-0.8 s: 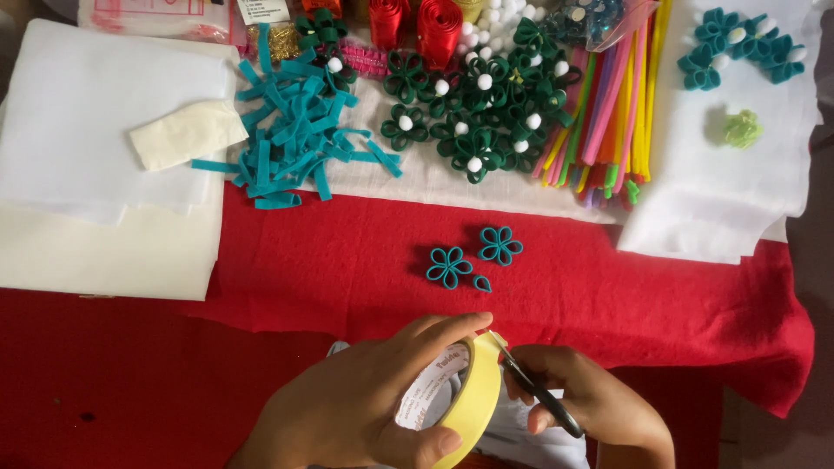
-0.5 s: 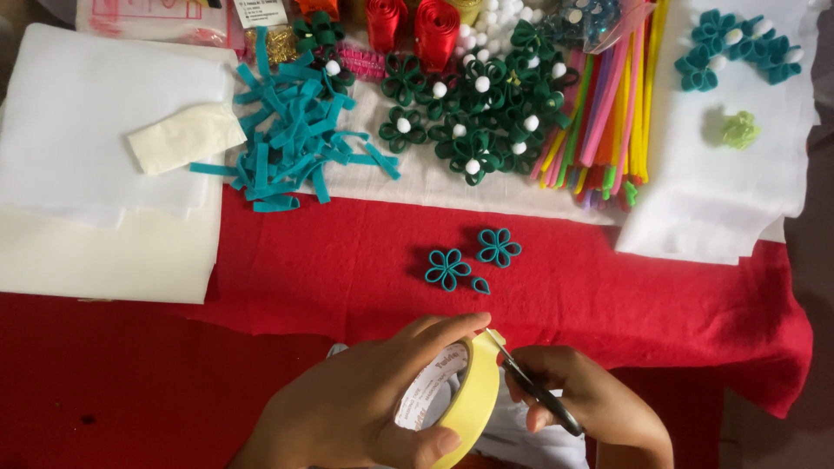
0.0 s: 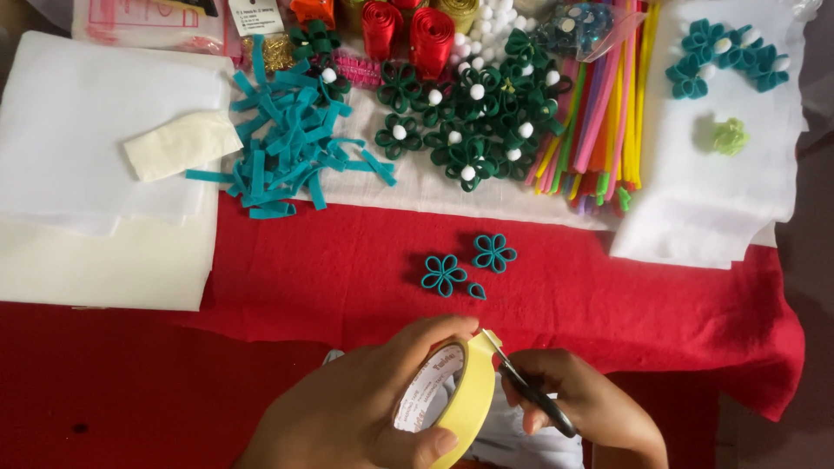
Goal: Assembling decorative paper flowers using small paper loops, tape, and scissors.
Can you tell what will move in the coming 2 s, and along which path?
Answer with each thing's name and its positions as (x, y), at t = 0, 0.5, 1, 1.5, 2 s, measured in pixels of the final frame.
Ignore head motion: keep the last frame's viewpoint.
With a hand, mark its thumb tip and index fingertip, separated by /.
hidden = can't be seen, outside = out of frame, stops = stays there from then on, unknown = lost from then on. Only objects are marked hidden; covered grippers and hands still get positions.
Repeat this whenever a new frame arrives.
yellow tape roll: (446, 399) (445, 401) (437, 412) (436, 409) (423, 425)
black-handled scissors: (528, 387) (532, 392) (531, 404) (531, 396) (577, 418)
left hand: (445, 444)/(458, 331) (440, 449)/(469, 345) (410, 440)/(464, 356) (414, 442)/(461, 348) (396, 467)/(465, 381)
right hand: (526, 410)/(512, 404) (527, 443)/(498, 389) (543, 455)/(510, 417) (521, 437)/(496, 383) (606, 449)/(587, 437)

